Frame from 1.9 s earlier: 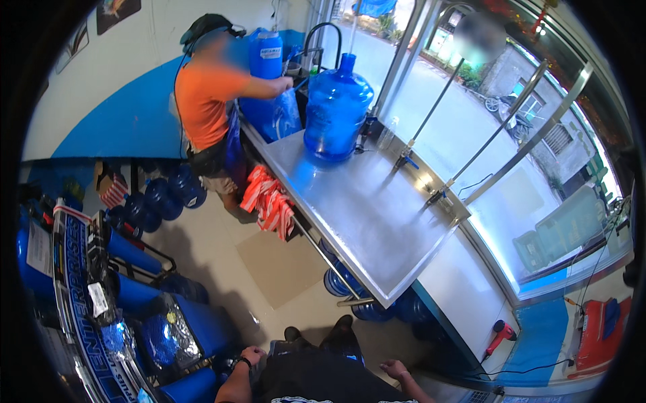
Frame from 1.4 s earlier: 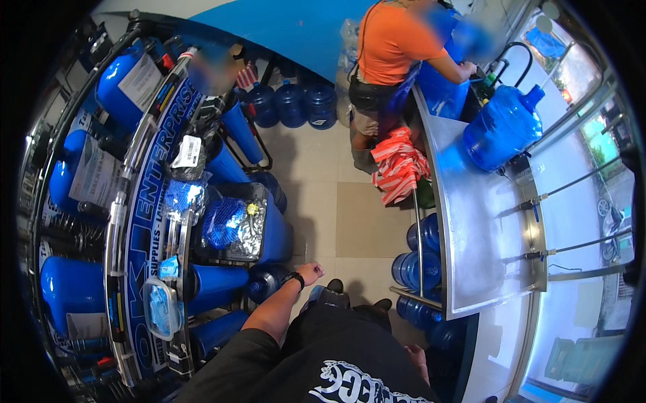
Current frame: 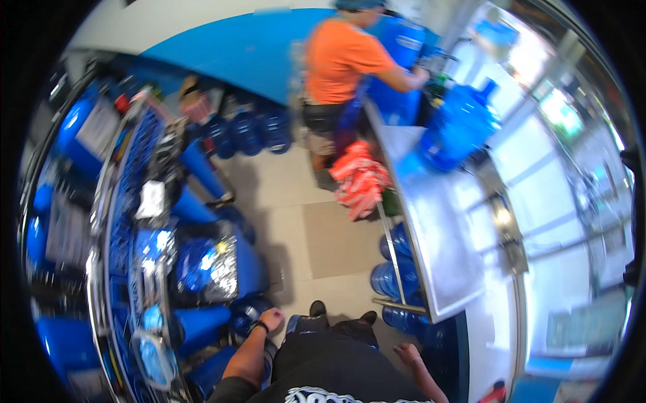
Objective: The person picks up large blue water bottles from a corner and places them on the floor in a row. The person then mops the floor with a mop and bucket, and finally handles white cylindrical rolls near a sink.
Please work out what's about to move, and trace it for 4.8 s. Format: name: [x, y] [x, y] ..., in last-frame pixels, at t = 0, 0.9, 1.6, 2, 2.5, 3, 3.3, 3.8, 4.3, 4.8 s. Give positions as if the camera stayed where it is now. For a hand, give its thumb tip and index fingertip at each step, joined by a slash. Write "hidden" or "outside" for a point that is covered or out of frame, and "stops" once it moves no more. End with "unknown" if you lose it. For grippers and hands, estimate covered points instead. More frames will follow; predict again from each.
left hand: [286, 316]/[281, 315] [293, 303]/[289, 301] [282, 314]/[278, 313] [291, 309]/[287, 305] [300, 290]/[298, 286] [321, 308]/[320, 305] [336, 328]/[334, 322] [324, 349]/[319, 344] [304, 331]/[301, 329] [281, 238]/[280, 238]
right hand: [393, 348]/[396, 349] [383, 356]/[385, 357] [387, 346]/[388, 345] [382, 357]/[384, 358] [375, 369]/[375, 370] [378, 384]/[376, 386] [389, 389]/[389, 390] [412, 371]/[414, 370] [401, 353]/[398, 350] [376, 283]/[378, 285]

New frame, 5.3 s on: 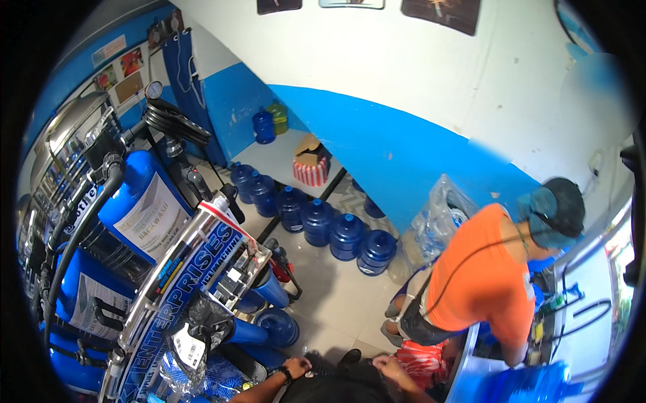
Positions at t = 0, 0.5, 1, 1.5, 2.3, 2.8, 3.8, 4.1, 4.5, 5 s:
left hand: [310, 366]/[308, 365] [338, 301]/[335, 302] [320, 226]/[319, 227] [291, 229]/[287, 234] [228, 216]/[228, 221] [205, 217]/[207, 220] [160, 179]/[162, 181] [157, 177]/[158, 179] [166, 171]/[168, 173] [158, 163]/[158, 167]
right hand: [373, 364]/[373, 363] [366, 282]/[365, 284] [390, 257]/[392, 262] [333, 133]/[334, 134] [292, 139]/[292, 138] [240, 159]/[241, 160] [174, 135]/[175, 137] [163, 111]/[164, 113] [153, 86]/[157, 83] [146, 84]/[146, 83]

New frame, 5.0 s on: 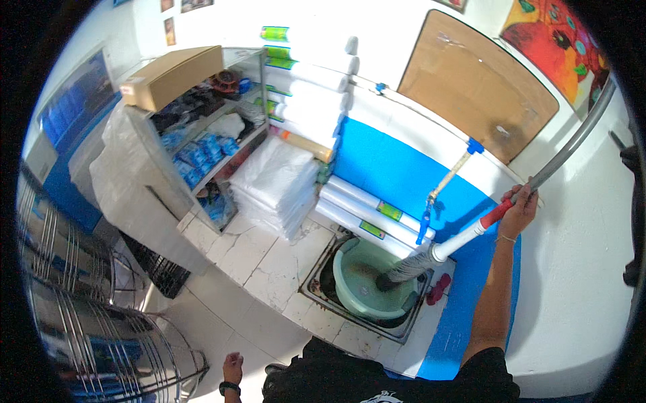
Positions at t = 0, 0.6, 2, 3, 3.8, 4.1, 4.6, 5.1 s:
mop with grey and red handle: [495, 216] [475, 231] [177, 398] outside outside outside [210, 394] [214, 390]
left hand: [244, 360]/[241, 356] [264, 353]/[260, 347] [208, 384]/[191, 376] [231, 383]/[223, 381] outside outside [273, 368]/[270, 360] [282, 370]/[276, 361]
right hand: [527, 186]/[527, 176] [522, 178]/[514, 165] outside outside/[195, 400] outside outside [242, 402]/[252, 401] [254, 398]/[267, 397]

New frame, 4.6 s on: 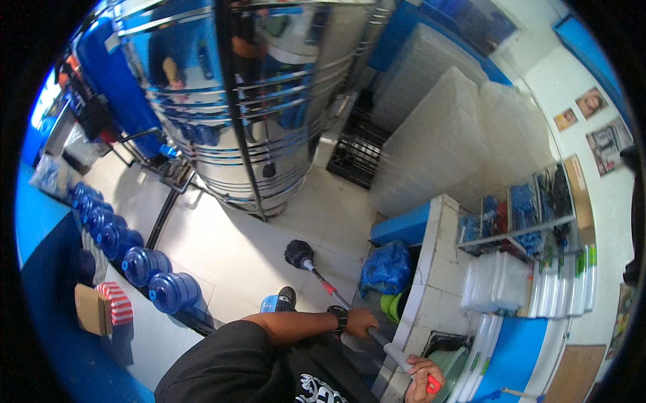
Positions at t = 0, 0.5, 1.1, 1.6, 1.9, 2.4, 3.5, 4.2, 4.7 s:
mop with grey and red handle: [339, 298] [345, 303] [266, 261] [363, 311] [369, 320] [377, 270] [343, 377] [371, 243] [349, 265]
left hand: [367, 338]/[372, 331] [362, 343]/[367, 333] [276, 277]/[277, 276] [370, 355]/[381, 351] [357, 366]/[368, 367] [353, 294]/[361, 293] [313, 386]/[323, 386] [339, 264]/[340, 258] [317, 272]/[323, 272]
right hand: [421, 369]/[416, 372] [421, 373]/[413, 377] [307, 308]/[307, 308] [421, 394]/[414, 397] outside [381, 343]/[374, 341] outside [341, 276]/[343, 280] [305, 298]/[303, 302]

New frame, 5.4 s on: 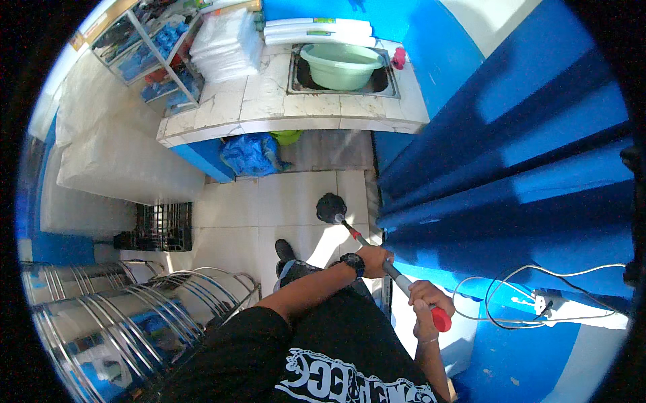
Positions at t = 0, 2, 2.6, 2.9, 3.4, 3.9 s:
mop with grey and red handle: [363, 242] [345, 199] [270, 241] [322, 247] [391, 257] [296, 235]
left hand: [385, 269]/[387, 264] [371, 228]/[376, 222] [296, 254]/[292, 248] [350, 261]/[349, 258] [405, 287]/[404, 283] [331, 260]/[337, 251]
right hand: [417, 299]/[420, 304] [364, 238]/[370, 241] [310, 282]/[314, 281] [388, 302]/[390, 300] [411, 316]/[415, 321] [356, 282]/[367, 284]

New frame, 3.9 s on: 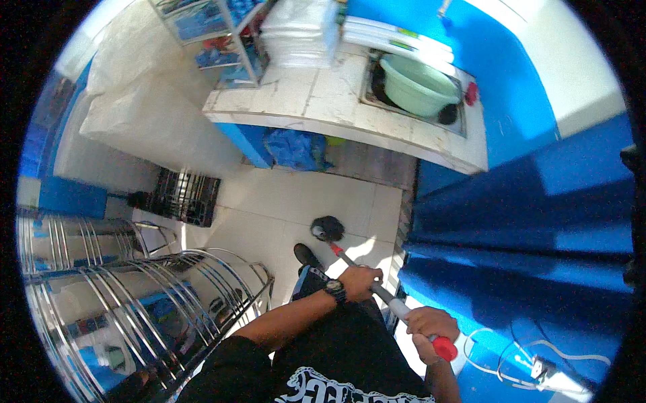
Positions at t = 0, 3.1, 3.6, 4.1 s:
mop with grey and red handle: [349, 262] hidden hidden [216, 203]
lime green bucket: [335, 141] [396, 143] [388, 147] [384, 148]
right hand: [412, 333]/[420, 336] [421, 155]/[421, 160] [394, 159]/[392, 158] [290, 148]/[300, 127]

